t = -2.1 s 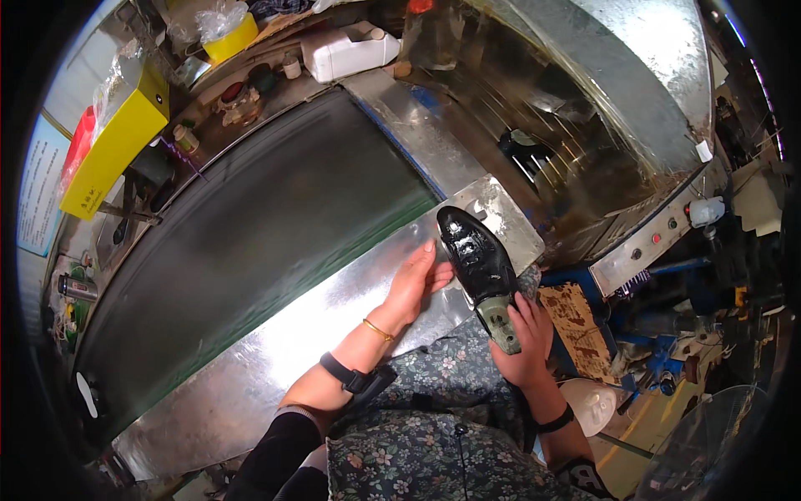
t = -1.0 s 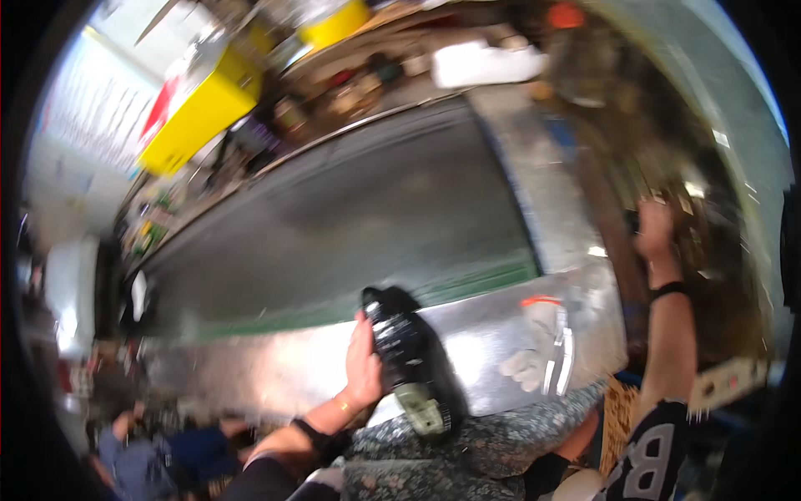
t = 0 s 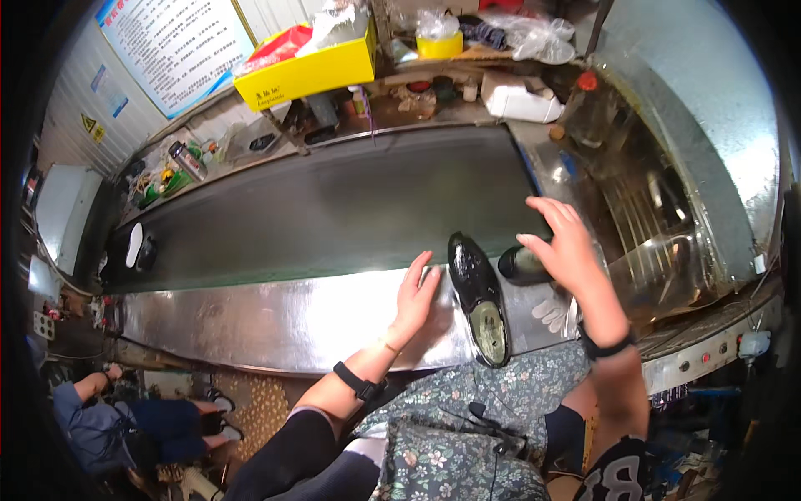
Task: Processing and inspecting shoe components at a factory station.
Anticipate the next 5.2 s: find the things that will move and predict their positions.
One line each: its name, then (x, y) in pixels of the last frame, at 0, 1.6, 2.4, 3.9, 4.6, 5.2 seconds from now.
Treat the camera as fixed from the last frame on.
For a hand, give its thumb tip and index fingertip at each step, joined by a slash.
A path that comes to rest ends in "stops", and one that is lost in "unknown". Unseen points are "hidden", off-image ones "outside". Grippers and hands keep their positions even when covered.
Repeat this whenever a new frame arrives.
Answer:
glossy black loafer on a green last: (526, 264) (372, 354) (384, 354) (415, 344) (417, 357) (407, 347)
left hand: (434, 274)/(431, 259) (393, 312)/(408, 320) (389, 339)/(391, 317) (412, 335)/(423, 307) (415, 330)/(426, 310) (402, 324)/(408, 312)
right hand: (530, 243)/(544, 212) (398, 396)/(431, 327) (419, 382)/(431, 336) (436, 339)/(441, 310) (428, 336)/(443, 308) (420, 405)/(449, 346)

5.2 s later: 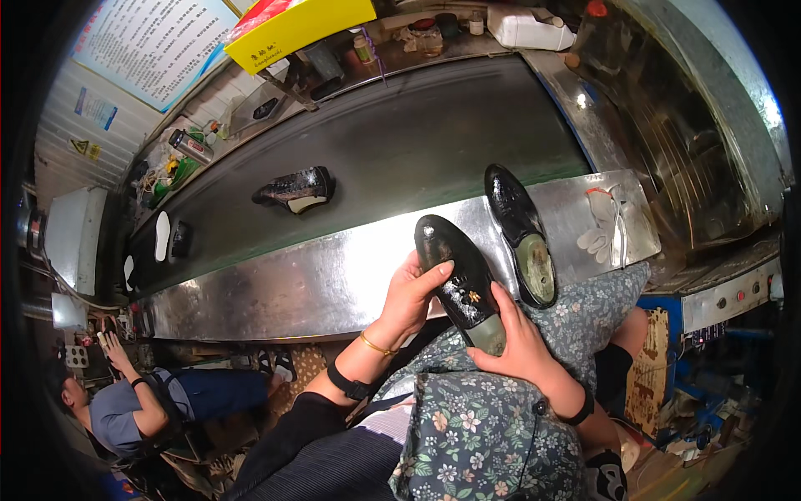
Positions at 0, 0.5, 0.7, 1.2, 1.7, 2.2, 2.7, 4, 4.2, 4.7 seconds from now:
glossy black loafer on a green last: (519, 234) (519, 234) (519, 234) (519, 234) (519, 234) (519, 234) (527, 225) (672, 192) stops
glossy black loafer on a green last: (459, 284) (469, 283) (466, 297) (465, 296) (493, 284) (651, 197) (656, 168) stops
black loafer with gold ornament and white insole: (294, 190) (294, 190) (294, 190) (294, 190) (294, 190) (294, 190) (294, 190) (382, 160) (393, 173) (590, 368)
left hand: (446, 263)/(450, 249) (444, 263)/(448, 237) (409, 223)/(431, 222) (411, 224)/(431, 236) (432, 230)/(458, 226) (462, 272)/(464, 264) (475, 281)/(480, 273) (371, 207)/(347, 181) (406, 204)/(406, 191) (596, 293)/(605, 303)
right hand: (473, 352)/(498, 282) (482, 342)/(496, 276) (491, 332)/(477, 288) (485, 339)/(484, 288) (521, 329)/(510, 283) (652, 216)/(672, 197) (533, 273)/(550, 236) (640, 353)/(637, 345) (650, 306)/(648, 293) (614, 353)/(646, 312)

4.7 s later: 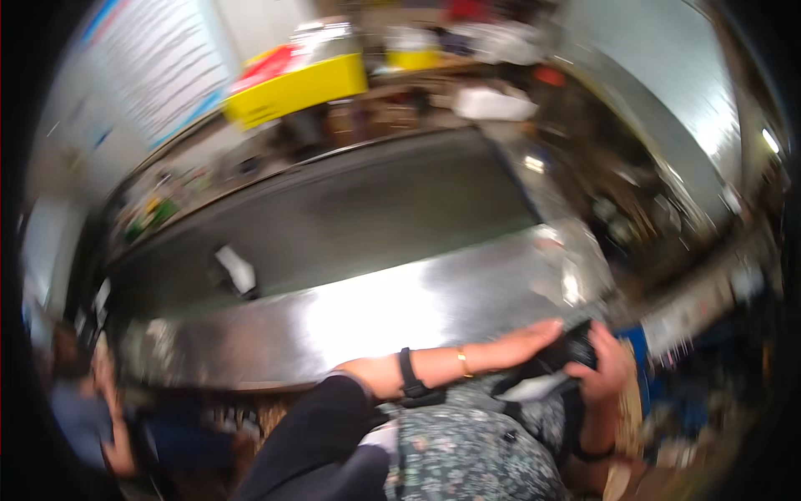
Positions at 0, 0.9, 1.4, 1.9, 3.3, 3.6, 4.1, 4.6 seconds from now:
black loafer with gold ornament and white insole: (551, 363) (550, 374) (538, 376) (538, 363) (514, 332) (555, 320) (555, 327) (747, 384)
left hand: (553, 324)/(563, 334) (567, 341)/(570, 321) (560, 347)/(560, 324) (547, 329)/(536, 330) (496, 283)/(513, 294) (521, 347)/(530, 319) (528, 389)/(551, 372) (501, 386)/(503, 373)
right hand: (576, 369)/(601, 331) (586, 365)/(562, 364) (556, 362)/(558, 365) (546, 363)/(564, 348) (507, 382)/(535, 341) (576, 343)/(544, 328) (575, 342)/(556, 327) (726, 406)/(747, 391)

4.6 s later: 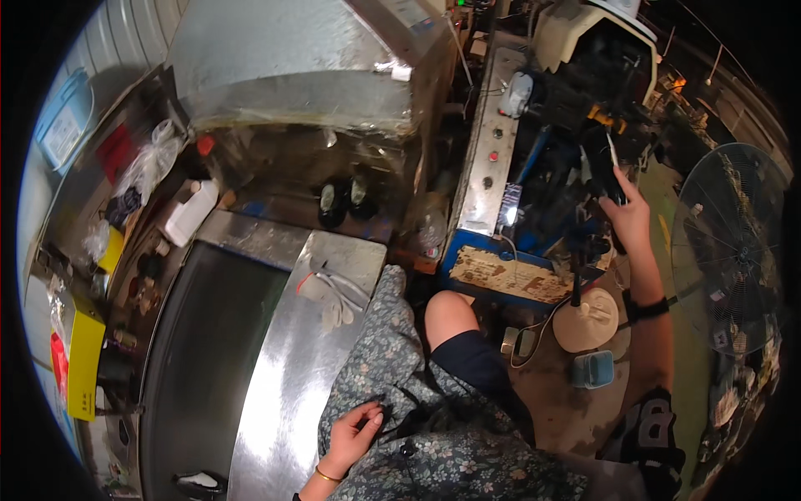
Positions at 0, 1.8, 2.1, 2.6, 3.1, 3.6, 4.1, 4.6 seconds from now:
black loafer with gold ornament and white insole: (605, 165) hidden hidden hidden hidden hidden hidden (598, 189)
black loafer with gold ornament and white insole: (200, 483) (196, 471) (201, 437) (365, 412) (389, 399) (379, 379) (401, 379) (379, 383)
left hand: (382, 419)/(376, 406) (211, 455)/(203, 478) (205, 441)/(201, 445) (333, 329)/(329, 308) (379, 300)/(390, 300) (382, 320)/(366, 300) (388, 346)/(375, 324) (357, 354)/(353, 362)
right hand: (603, 204)/(611, 170) (528, 214)/(528, 197) (460, 299)/(459, 290) (378, 327)/(371, 304) (384, 336)/(375, 322) (407, 334)/(393, 320) (398, 354)/(409, 346) (381, 367)/(389, 338)

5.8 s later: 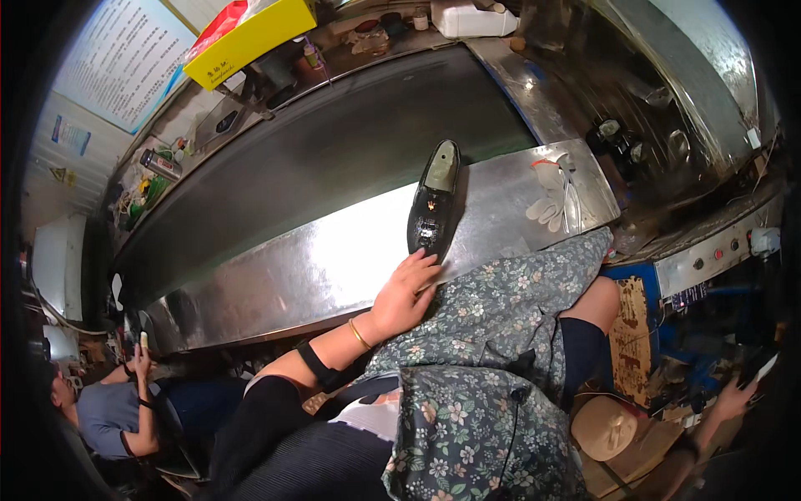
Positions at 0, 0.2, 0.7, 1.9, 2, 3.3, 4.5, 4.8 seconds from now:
black loafer with gold ornament and white insole: (760, 367) (693, 317) (522, 325) (585, 83) (585, 83) (585, 83) (585, 83) (578, 78)
black loafer with gold ornament and white insole: (434, 200) (434, 200) (434, 200) (712, 296) (726, 311) (765, 354) hidden hidden
left hand: (431, 290)/(438, 266) (532, 295)/(536, 279) (542, 289)/(533, 274) (530, 300)/(544, 266) (522, 300)/(534, 271) (505, 293)/(511, 282) (552, 168)/(556, 162) (561, 171)/(562, 169)
right hand: (741, 375)/(757, 372) (671, 357)/(702, 345) (585, 308)/(563, 277) (662, 332)/(694, 303) (682, 345)/(716, 322) (746, 357)/(760, 352) (561, 108)/(562, 95) (571, 85)/(569, 71)

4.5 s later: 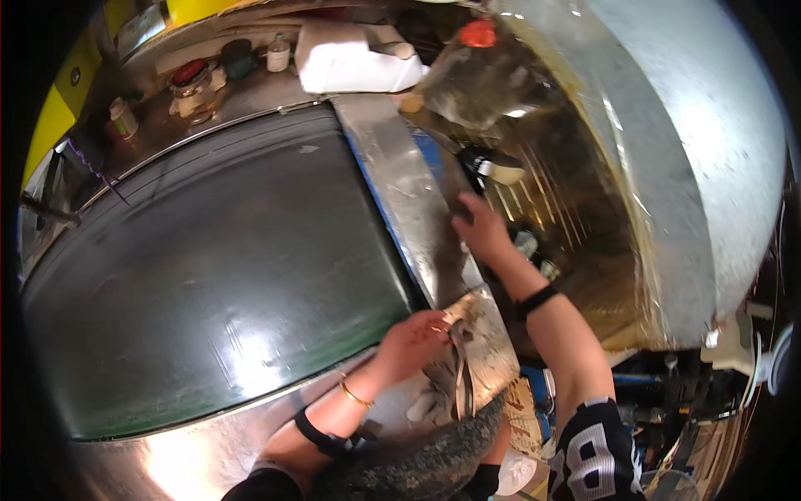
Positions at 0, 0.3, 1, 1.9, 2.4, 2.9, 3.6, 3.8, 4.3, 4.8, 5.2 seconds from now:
black loafer with gold ornament and white insole: (491, 165) (484, 158) (514, 183) (498, 183) stops
black loafer with gold ornament and white insole: hidden hidden hidden (687, 454) (659, 451) outside outside outside (523, 313) (544, 291) (544, 291)
left hand: (441, 334)/(446, 318) (454, 347)/(454, 332) (455, 346)/(456, 332) (422, 312)/(426, 299) (409, 412)/(411, 407) (494, 463)/(507, 445) (457, 496)/(459, 486) outside/(469, 494) (275, 465)/(270, 451) (315, 481)/(317, 466) (164, 454)/(134, 441)
right hand: (458, 221)/(462, 199) (471, 167)/(471, 145) (496, 204)/(514, 173) (579, 467)/(590, 453) (632, 452)/(654, 453) outside outside outside/(482, 500) (531, 320)/(529, 302) (371, 500)/(367, 489) (370, 493)/(365, 483)

